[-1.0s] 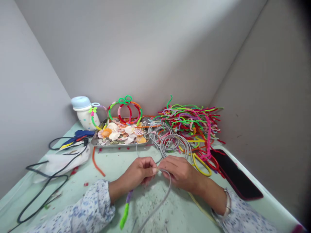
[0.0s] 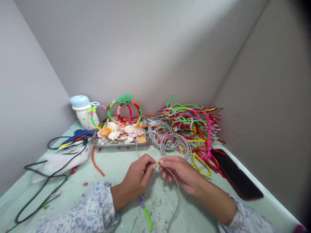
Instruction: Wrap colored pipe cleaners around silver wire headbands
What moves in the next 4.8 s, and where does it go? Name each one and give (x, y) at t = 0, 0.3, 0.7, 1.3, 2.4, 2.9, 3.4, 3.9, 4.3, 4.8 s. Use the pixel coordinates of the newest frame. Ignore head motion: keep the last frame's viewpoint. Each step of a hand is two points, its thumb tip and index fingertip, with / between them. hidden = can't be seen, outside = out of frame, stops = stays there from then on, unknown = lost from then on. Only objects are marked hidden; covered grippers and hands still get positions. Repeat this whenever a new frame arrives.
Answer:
pale yellow pipe cleaner: (159, 163) (159, 164) (164, 157) (175, 155) (172, 139) (172, 140) (202, 162) (197, 156) (211, 174) (215, 162)
right hand: (159, 161)/(159, 166) (159, 160)/(160, 167) (158, 162)/(160, 167) (159, 163)/(162, 170) (161, 167)/(160, 169) (161, 168)/(160, 169) (163, 169)/(159, 172) (163, 168)/(158, 170) (162, 172)/(157, 173) (159, 166)/(159, 168)

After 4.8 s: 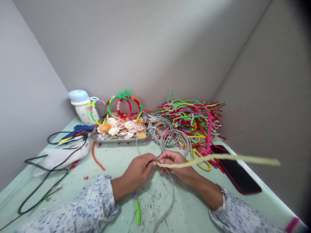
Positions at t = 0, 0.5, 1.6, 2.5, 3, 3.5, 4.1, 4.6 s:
pale yellow pipe cleaner: (216, 157) (198, 197) (161, 199) (160, 201) (161, 201) (162, 203) (163, 196) (164, 194)
left hand: (155, 163)/(160, 166) (155, 163)/(159, 167) (155, 164)/(158, 168) (155, 164)/(156, 170) (155, 164)/(155, 172) (156, 164)/(156, 172) (155, 160)/(157, 165) (155, 158)/(155, 162)
right hand: (159, 160)/(159, 163) (158, 163)/(159, 164) (160, 166)/(158, 165) (162, 167)/(159, 167) (163, 168)/(159, 169) (163, 170)/(159, 171) (162, 156)/(161, 158) (158, 163)/(157, 158)

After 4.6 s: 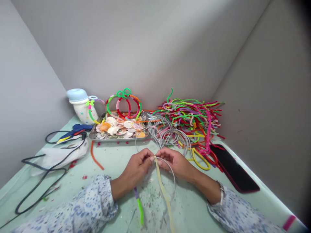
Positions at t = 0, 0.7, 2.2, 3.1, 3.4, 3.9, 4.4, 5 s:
pale yellow pipe cleaner: (163, 193) (168, 197) (170, 193) (171, 182) (169, 153) (191, 186) (164, 148) (171, 145)
right hand: (157, 162)/(156, 158) (159, 162)/(156, 161) (161, 164)/(156, 163) (162, 161)/(156, 157) (168, 153)/(162, 145) (162, 155)/(166, 167) (160, 155)/(160, 160) (160, 155)/(162, 161)

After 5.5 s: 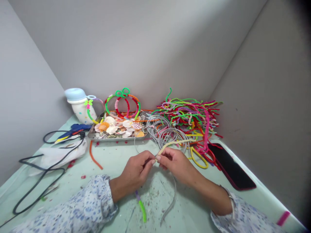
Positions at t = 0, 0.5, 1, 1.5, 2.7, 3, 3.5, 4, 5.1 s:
pale yellow pipe cleaner: (177, 142) (178, 140) (183, 138) (181, 143) (190, 148) (194, 156) (199, 176) (202, 185) (166, 205)
left hand: (154, 161)/(156, 164) (154, 159)/(155, 164) (154, 160)/(155, 165) (152, 159)/(153, 165) (153, 161)/(154, 167) (152, 162)/(155, 165) (153, 162)/(155, 166) (155, 164)/(157, 169) (155, 166)/(155, 172)
right hand: (157, 157)/(159, 162) (158, 157)/(158, 162) (160, 160)/(157, 163) (160, 162)/(157, 162) (161, 163)/(157, 165) (161, 162)/(157, 167) (161, 163)/(156, 164) (158, 164)/(158, 163) (160, 167)/(158, 166)

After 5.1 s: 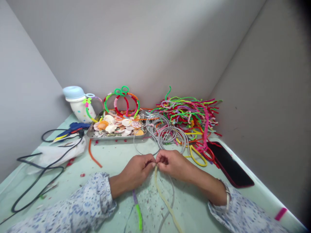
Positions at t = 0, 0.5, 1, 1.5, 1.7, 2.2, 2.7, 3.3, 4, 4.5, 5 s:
silver wire headband with green and purple wrapping: (156, 164) (156, 154) (155, 156) (155, 157) (155, 157) (154, 157) (156, 152) (156, 148) (155, 155) stops
pale yellow pipe cleaner: (165, 202) (180, 192) (177, 194) (175, 197) (175, 197) (174, 197) (176, 191) (167, 178) (166, 184) (164, 177) (172, 180)
left hand: (154, 164)/(154, 170) (152, 155)/(155, 156) (151, 158)/(153, 160) (151, 160)/(152, 161) (151, 159)/(152, 160) (151, 160)/(151, 161) (151, 153)/(152, 152) (147, 146)/(150, 150) (154, 156)/(153, 158) (150, 149)/(149, 154) (154, 153)/(153, 160)
right hand: (159, 165)/(157, 165) (159, 156)/(158, 157) (159, 158)/(157, 159) (159, 160)/(156, 160) (159, 159)/(156, 159) (159, 160)/(156, 160) (162, 153)/(161, 155) (162, 150)/(161, 152) (158, 156)/(156, 158) (158, 151)/(155, 154) (155, 156)/(154, 155)

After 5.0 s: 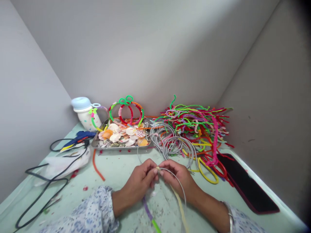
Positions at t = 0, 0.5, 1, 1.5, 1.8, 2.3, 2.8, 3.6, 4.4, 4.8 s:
silver wire headband with green and purple wrapping: (161, 168) (161, 169) (162, 172) (162, 175) (162, 177) (162, 180) (162, 181) (162, 181) (156, 165) (153, 156)
pale yellow pipe cleaner: (179, 201) (176, 205) (172, 203) (184, 210) (184, 211) (185, 212) (184, 212) (185, 214) (181, 178) (167, 142)
left hand: (158, 168)/(158, 175) (158, 168)/(158, 176) (160, 171)/(158, 177) (159, 175)/(157, 179) (159, 176)/(157, 181) (158, 181)/(156, 184) (158, 181)/(156, 184) (159, 181)/(158, 184) (154, 165)/(153, 168) (150, 158)/(150, 160)
right hand: (160, 172)/(158, 170) (163, 172)/(160, 173) (165, 174)/(161, 175) (164, 177)/(159, 177) (165, 179)/(160, 178) (166, 181)/(160, 181) (167, 181)/(159, 181) (167, 181)/(159, 180) (176, 160)/(171, 158) (171, 165)/(166, 169)

